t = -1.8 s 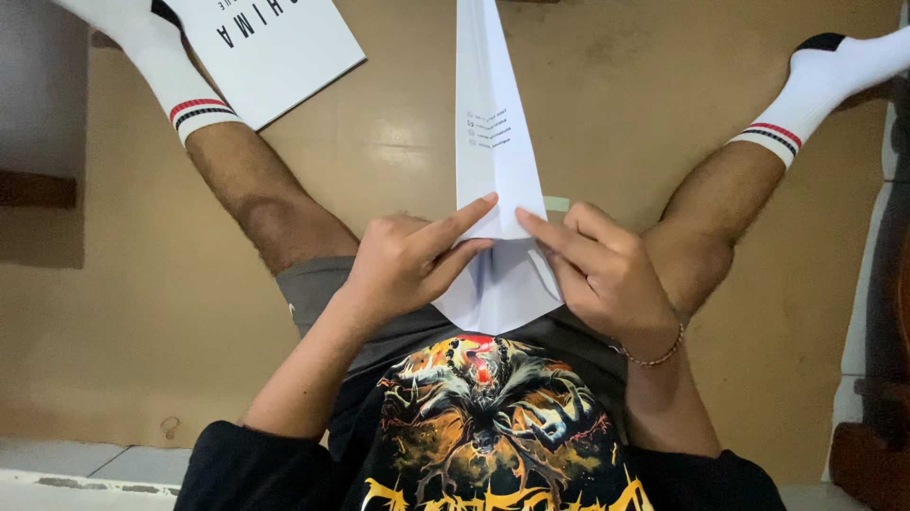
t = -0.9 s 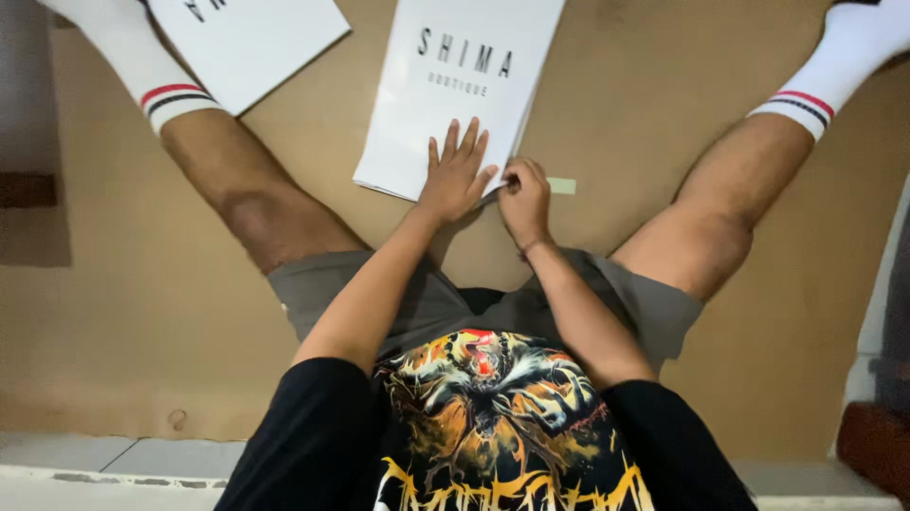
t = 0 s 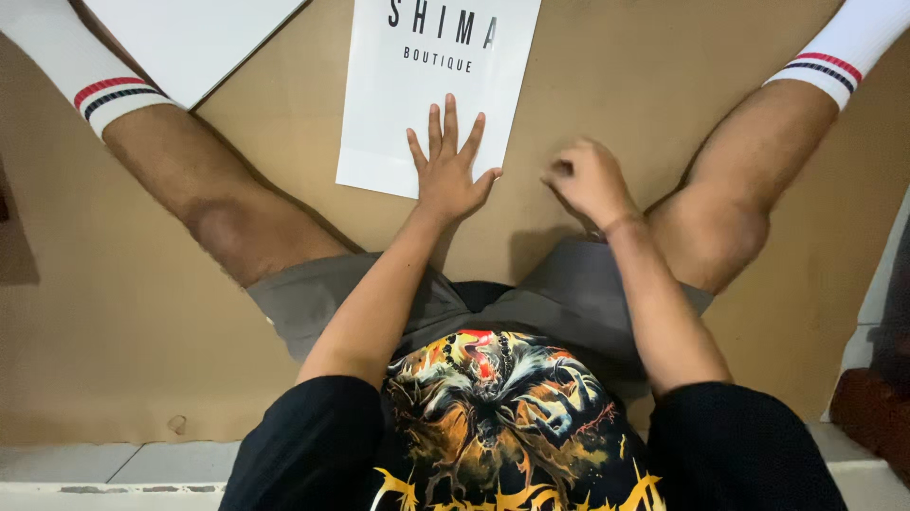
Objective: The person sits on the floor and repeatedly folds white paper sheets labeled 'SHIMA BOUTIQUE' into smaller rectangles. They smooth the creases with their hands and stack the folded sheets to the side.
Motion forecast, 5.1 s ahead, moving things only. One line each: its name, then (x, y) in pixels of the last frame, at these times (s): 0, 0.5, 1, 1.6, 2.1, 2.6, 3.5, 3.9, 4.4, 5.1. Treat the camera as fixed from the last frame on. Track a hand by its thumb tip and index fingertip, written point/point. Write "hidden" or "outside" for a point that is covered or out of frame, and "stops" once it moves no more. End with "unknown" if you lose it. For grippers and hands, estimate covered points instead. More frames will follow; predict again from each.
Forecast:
white SHIMA BOUTIQUE paper bag: (434, 68) (436, 75) (446, 65) (435, 73) (432, 64) (433, 66) (426, 71) (459, 81) (510, 102) (458, 124)
small pale green creasing tool: (555, 173) (473, 210) (534, 189) (534, 189) (534, 189) (538, 194) (600, 143) stops
left hand: (503, 168)/(484, 116) (475, 157)/(480, 113) (409, 185)/(407, 176) (518, 183)/(485, 99) (523, 183)/(482, 100) (519, 158)/(476, 91) (483, 151)/(466, 107) (565, 243)/(538, 149) (490, 214)/(535, 183) (455, 238)/(461, 218)
right hand: (553, 177)/(549, 170) (468, 215)/(469, 213) (498, 214)/(495, 206) (540, 188)/(531, 180) (518, 166)/(534, 158) (531, 196)/(545, 181) (527, 185)/(529, 180) (591, 186)/(600, 176) (580, 170)/(609, 187) (498, 229)/(494, 207)

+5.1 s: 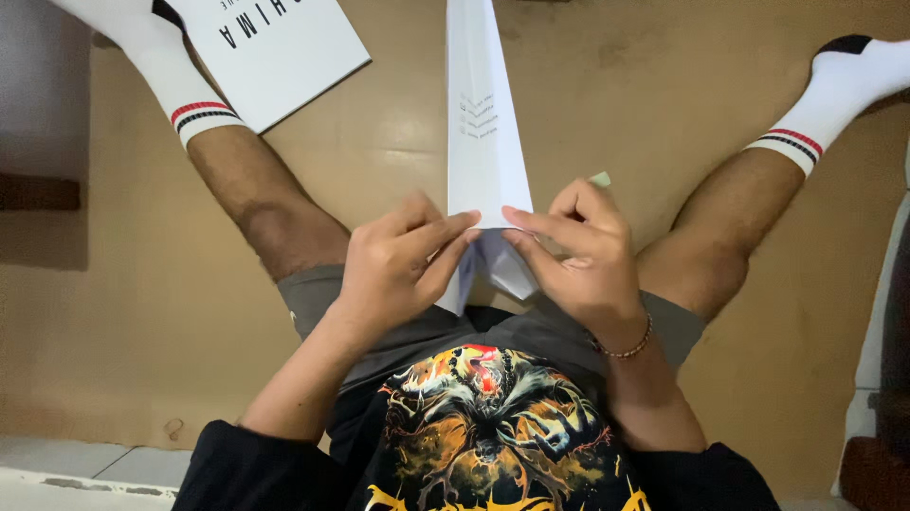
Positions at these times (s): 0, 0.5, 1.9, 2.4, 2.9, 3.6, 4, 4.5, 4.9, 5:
white SHIMA BOUTIQUE paper bag: (483, 142) (460, 115) (448, 130) (458, 131) (456, 126) (487, 104) (479, 107) (463, 127) (470, 137) (469, 139)
small pale green creasing tool: (600, 180) (600, 180) (587, 188) (521, 172) (504, 242) (574, 227) (574, 227) (582, 239) (583, 145) (574, 141)
left hand: (472, 234)/(479, 215) (499, 222)/(467, 193) (500, 204)/(493, 164) (522, 207)/(505, 157) (388, 177)/(382, 161) (439, 164)/(433, 141) (454, 161)/(444, 119) (478, 168)/(457, 158) (489, 170)/(479, 181) (486, 171)/(479, 184)
right hand: (508, 231)/(506, 209) (520, 200)/(525, 198) (603, 197)/(578, 178) (524, 187)/(516, 178) (507, 253)/(497, 246) (532, 159)/(546, 151) (500, 172)/(533, 135) (576, 241)/(568, 235) (585, 159)/(584, 152) (574, 160)/(571, 152)

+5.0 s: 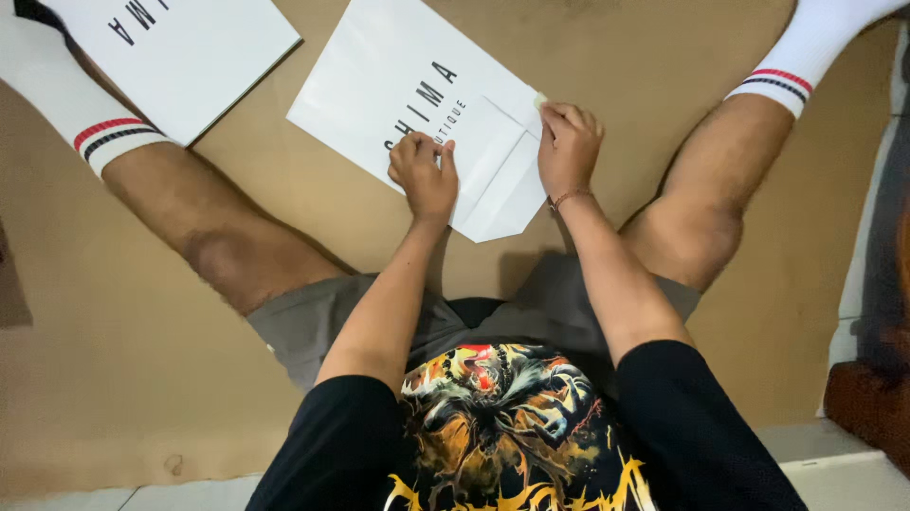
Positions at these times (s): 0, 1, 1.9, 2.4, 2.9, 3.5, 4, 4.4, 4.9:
white SHIMA BOUTIQUE paper bag: (424, 111) (441, 132) (437, 81) (444, 63) (445, 88) hidden hidden hidden hidden
small pale green creasing tool: (540, 101) (579, 156) stops
white SHIMA BOUTIQUE paper bag: (173, 45) (173, 45) (173, 45) (173, 45) (173, 45) outside (342, 89) (415, 162) (414, 159)
left hand: (448, 144)/(442, 159) (409, 215)/(407, 197) (411, 213)/(400, 204) (442, 175)/(389, 140) (362, 147)/(351, 133) (230, 103)/(214, 74) (297, 208)/(298, 200) (271, 91)/(243, 51) (160, 18)/outside
right hand: (542, 122)/(537, 113) (519, 182)/(511, 156) (486, 196)/(500, 185) (490, 172)/(513, 133) (533, 182)/(513, 130) (537, 172)/(550, 135) (537, 118)/(546, 102) (522, 160)/(545, 120) (526, 158)/(532, 134)

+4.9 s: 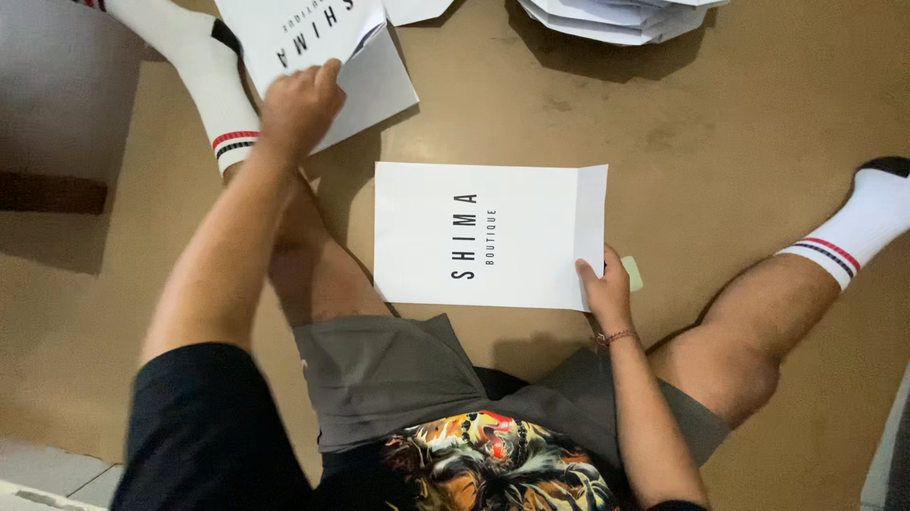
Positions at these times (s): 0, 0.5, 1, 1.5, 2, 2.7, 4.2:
small pale green creasing tool: (631, 274) (631, 274) (631, 274) (631, 274) (614, 270) (579, 278) hidden
white SHIMA BOUTIQUE paper bag: (491, 236) (481, 261) (451, 252) (454, 247) (456, 244) (451, 246) (676, 318)
bunch of white SHIMA BOUTIQUE paper bags: (310, 35) (295, 94) (318, 108) stops
left hand: (329, 78)/(336, 65) (321, 170)/(320, 172) (526, 249)/(544, 235) (525, 244)/(545, 224) (542, 255)/(551, 237) (540, 263)/(534, 245) (498, 276)/(546, 271)
right hand: (581, 261)/(591, 241) (564, 246)/(589, 232) (558, 244)/(565, 241) (558, 269)/(543, 248) (616, 268)/(621, 256) (575, 294)/(571, 290) (635, 305)/(626, 291)

